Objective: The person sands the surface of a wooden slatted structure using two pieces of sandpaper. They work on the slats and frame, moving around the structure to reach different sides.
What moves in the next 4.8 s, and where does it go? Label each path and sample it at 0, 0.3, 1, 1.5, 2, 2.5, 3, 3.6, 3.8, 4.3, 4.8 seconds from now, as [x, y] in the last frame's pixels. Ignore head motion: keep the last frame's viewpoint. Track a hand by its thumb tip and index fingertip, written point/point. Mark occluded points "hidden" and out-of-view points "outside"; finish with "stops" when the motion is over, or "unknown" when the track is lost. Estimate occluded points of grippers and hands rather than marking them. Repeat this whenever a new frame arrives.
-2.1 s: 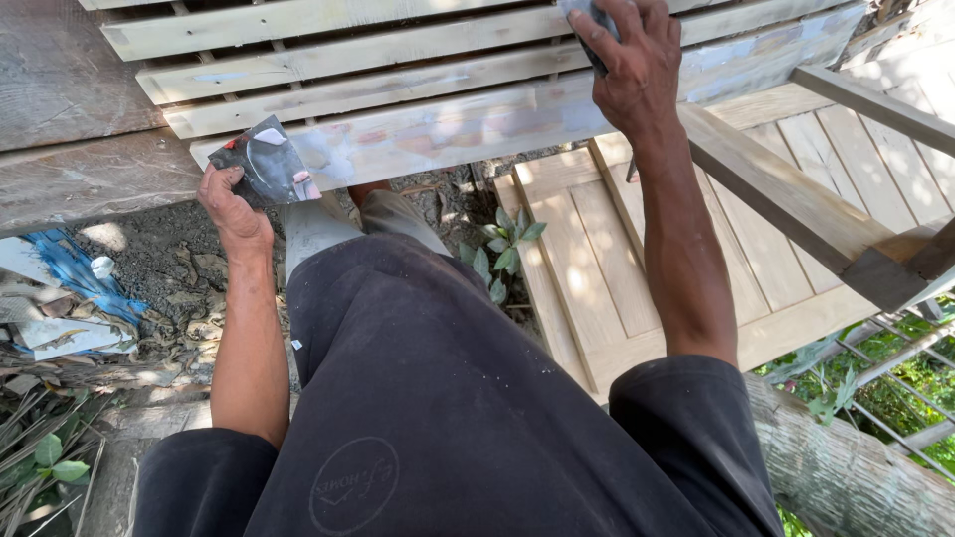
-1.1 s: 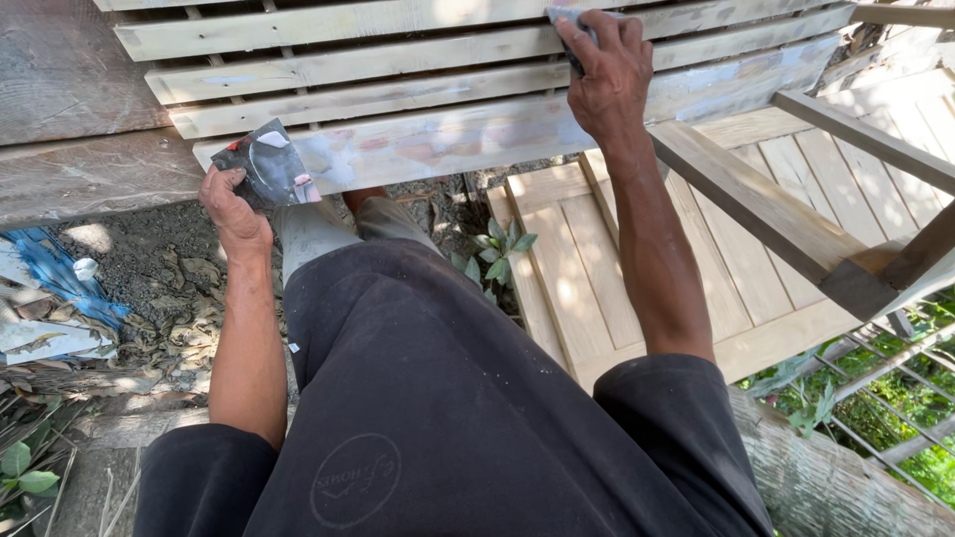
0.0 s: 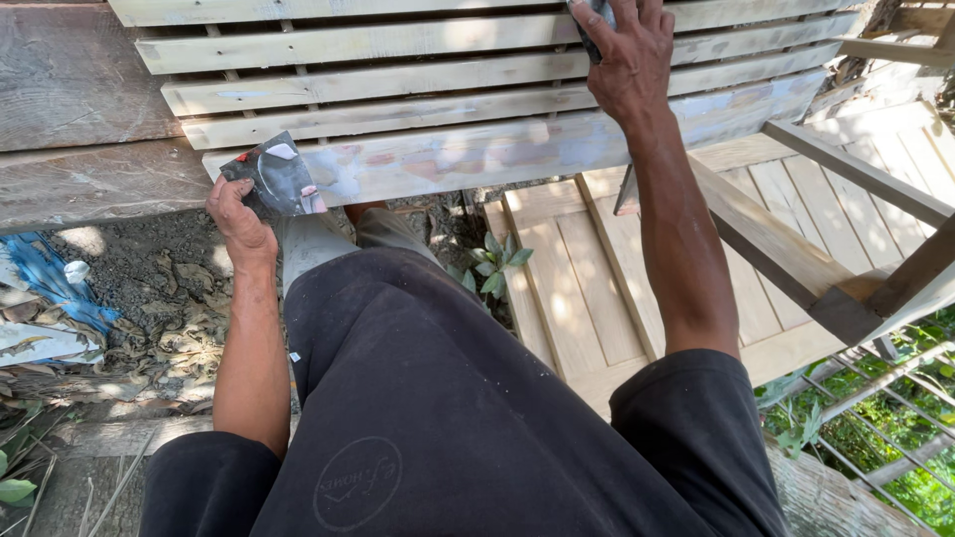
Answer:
metal scraper plate with putty blobs: [278, 178] [277, 175] [377, 117] [369, 117] [422, 138] [300, 106] [223, 148] [235, 148] [233, 145] [232, 140] [212, 141]
plain metal scraper blade: [589, 21] [618, 8] [459, 160] [494, 192] [509, 164] [569, 94] [593, 7] [594, 6] [597, 11] [537, 72] [318, 180]
left hand: [243, 183]/[249, 181] [241, 183]/[254, 169] [342, 124]/[355, 102] [332, 124]/[349, 107] [385, 136]/[397, 114] [265, 115]/[273, 108] [190, 162]/[197, 133] [198, 161]/[193, 139] [197, 161]/[199, 141] [204, 158]/[214, 146] [175, 153]/[190, 124]
right hand: [613, 35]/[580, 6] [623, 21]/outside [470, 169]/[489, 125] [494, 196]/[485, 182] [515, 202]/[478, 192] [573, 103]/[551, 88] [619, 16]/outside [617, 35]/[584, 12] [618, 42]/[583, 24] [543, 87]/[533, 55] [344, 185]/[320, 171]

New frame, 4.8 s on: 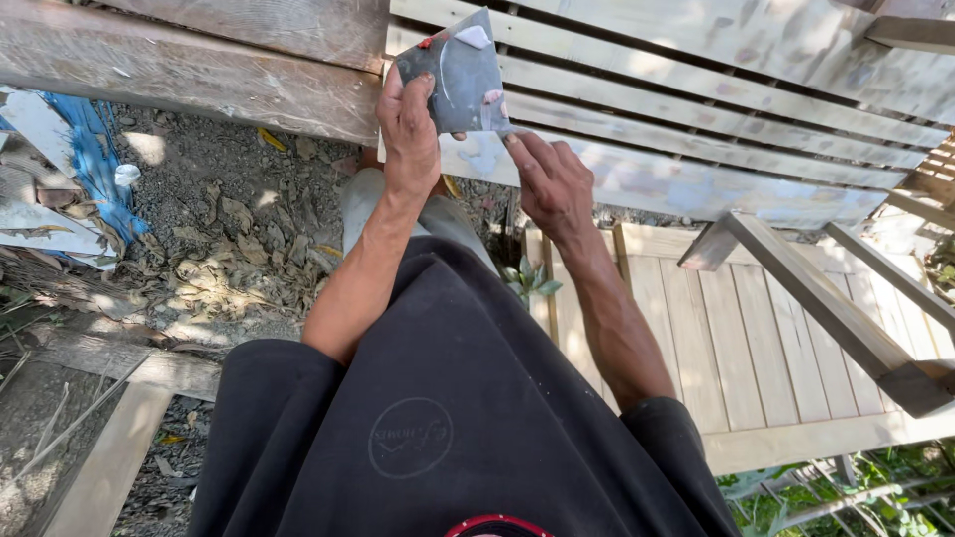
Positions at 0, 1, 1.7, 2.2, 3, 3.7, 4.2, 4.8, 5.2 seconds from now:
metal scraper plate with putty blobs: [457, 78] [443, 93] [383, 93] [391, 105] [406, 118] stops
plain metal scraper blade: [509, 142] [505, 130] [523, 124] [517, 118] [529, 91] [528, 86] [507, 84] [515, 89] [539, 48]
left hand: [424, 77]/[446, 58] [411, 81]/[414, 87] [350, 95]/[360, 91] [356, 113]/[368, 115] [375, 115]/[387, 124] stops
right hand: [524, 154]/[519, 134] [503, 158]/[475, 136] [515, 137]/[502, 116] [510, 139]/[492, 114] [533, 116]/[515, 86] [524, 109]/[506, 81] [501, 112]/[483, 84] [513, 102]/[494, 77] [532, 76]/[509, 40]

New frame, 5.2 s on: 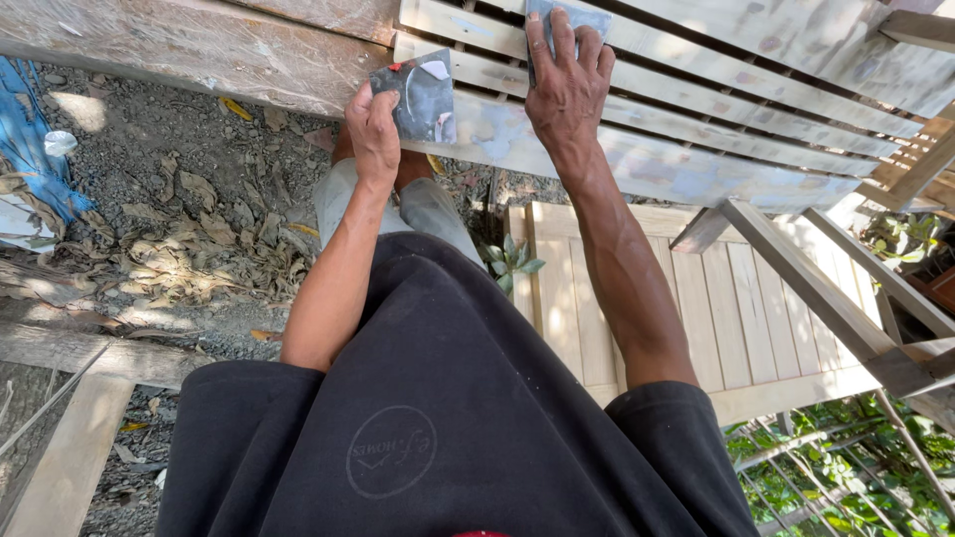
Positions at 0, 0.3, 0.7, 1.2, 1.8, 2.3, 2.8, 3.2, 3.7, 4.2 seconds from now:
metal scraper plate with putty blobs: [419, 98] [418, 94] [433, 78] [479, 27] [498, 45] [405, 52] [413, 93] stops
plain metal scraper blade: [566, 25] [563, 34] [549, 54] [527, 108] [579, 85] [592, 14] outside outside outside outside
left hand: [385, 92]/[398, 105] [384, 91]/[396, 104] [399, 79]/[417, 81] [438, 33]/[461, 16] [468, 45]/[469, 38] [368, 58]/[383, 65] [385, 97]/[398, 103] stops
right hand: [554, 55]/[536, 15] [558, 64]/[538, 25] [549, 72]/[545, 41] [554, 121]/[530, 101] [582, 113]/[556, 92] [612, 23]/outside [585, 6]/outside [581, 6]/outside outside outside

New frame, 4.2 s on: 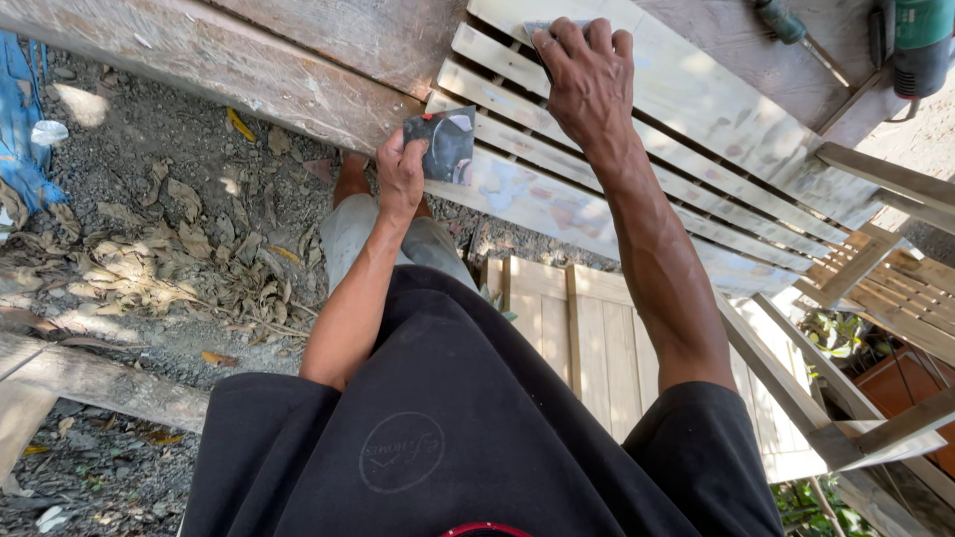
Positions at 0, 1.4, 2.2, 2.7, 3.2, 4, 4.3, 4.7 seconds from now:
metal scraper plate with putty blobs: [442, 145] [429, 142] [429, 129] [429, 140] [432, 142] [447, 140] [466, 150] [476, 150]
plain metal scraper blade: [545, 40] [522, 130] [514, 105] [515, 125] [525, 134] [496, 197] [536, 196] [529, 196]
left hand: [417, 142]/[429, 147] [401, 139]/[415, 142] [400, 132]/[414, 138] [402, 136]/[414, 142] [401, 137]/[413, 141] [420, 139]/[437, 129] [436, 144]/[440, 142] [453, 142]/[448, 141]
right hand: [560, 61]/[537, 39] [511, 153]/[499, 119] [496, 137]/[484, 102] [509, 153]/[494, 115] [517, 157]/[498, 123] [513, 212]/[497, 186] [539, 212]/[526, 194] [534, 221]/[509, 200]

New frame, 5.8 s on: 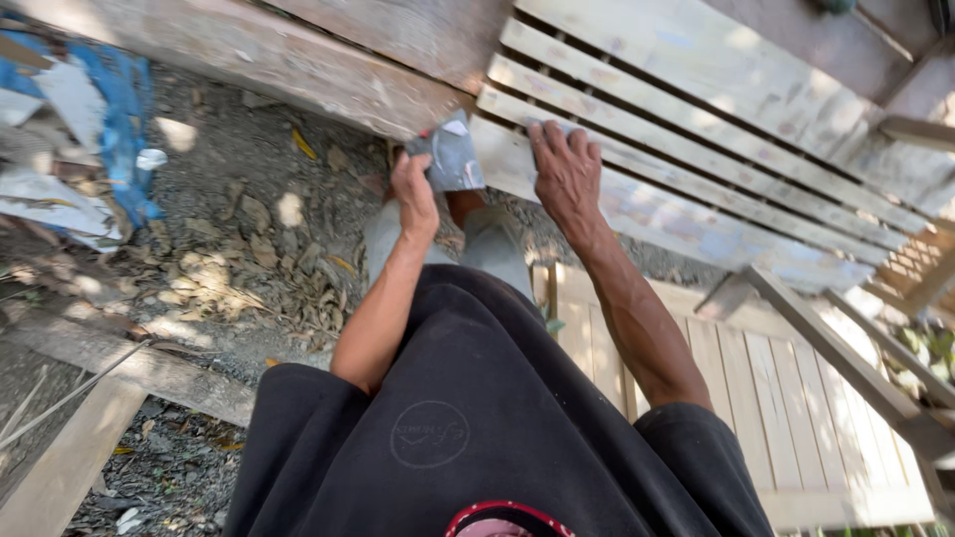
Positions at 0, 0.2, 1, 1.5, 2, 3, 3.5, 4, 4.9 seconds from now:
metal scraper plate with putty blobs: [449, 155] [454, 177] [464, 158] [455, 134] [484, 168] [402, 154] [393, 160] [383, 170] [422, 145]
plain metal scraper blade: [549, 131] [544, 162] [532, 194] [545, 194] [560, 194] [528, 163] [527, 163] [519, 172] [520, 203]
left hand: [420, 155]/[431, 155] [412, 156]/[418, 153] [436, 162]/[441, 135] [426, 138]/[430, 118] [463, 167]/[451, 161] [377, 161]/[386, 160] [367, 163]/[378, 156] [358, 172]/[367, 161] [391, 149]/[405, 138]
right hand: [549, 159]/[535, 127] [542, 188]/[524, 150] [548, 216]/[530, 192] [554, 203]/[549, 185] [560, 208]/[538, 197] [529, 189]/[519, 160] [519, 186]/[509, 157] [512, 197]/[500, 165] [498, 216]/[504, 188]

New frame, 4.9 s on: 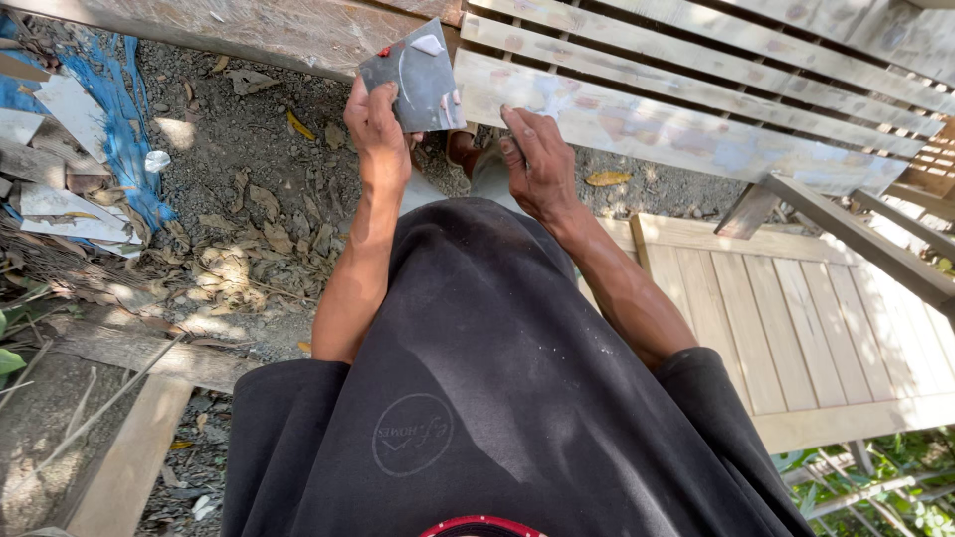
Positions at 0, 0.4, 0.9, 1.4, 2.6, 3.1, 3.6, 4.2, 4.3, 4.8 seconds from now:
metal scraper plate with putty blobs: [415, 79] [432, 75] [452, 74] [549, 73] [764, 168] [816, 180] [826, 188] [820, 160] [813, 157] [805, 153]
plain metal scraper blade: [522, 125] [552, 145] [566, 163] [643, 192] [778, 280] [844, 237] [836, 238] [796, 281] [791, 293] [846, 320]
left hand: [385, 86]/[397, 73] [402, 82]/[415, 73] [417, 76]/[435, 65] [528, 61]/[540, 52] [760, 158]/[763, 151] [818, 171]/[806, 165] [831, 177]/[813, 174] [814, 149]/[818, 144] [807, 147]/[818, 135] [807, 144]/[817, 128]
right hand: [501, 143]/[504, 111] [557, 154]/[557, 125] [580, 164]/[581, 140] [655, 193]/[661, 170] [780, 287]/[791, 273] [829, 252]/[844, 237] [825, 253]/[838, 234] [787, 284]/[797, 267] [785, 295]/[792, 283] [851, 317]/[856, 310]

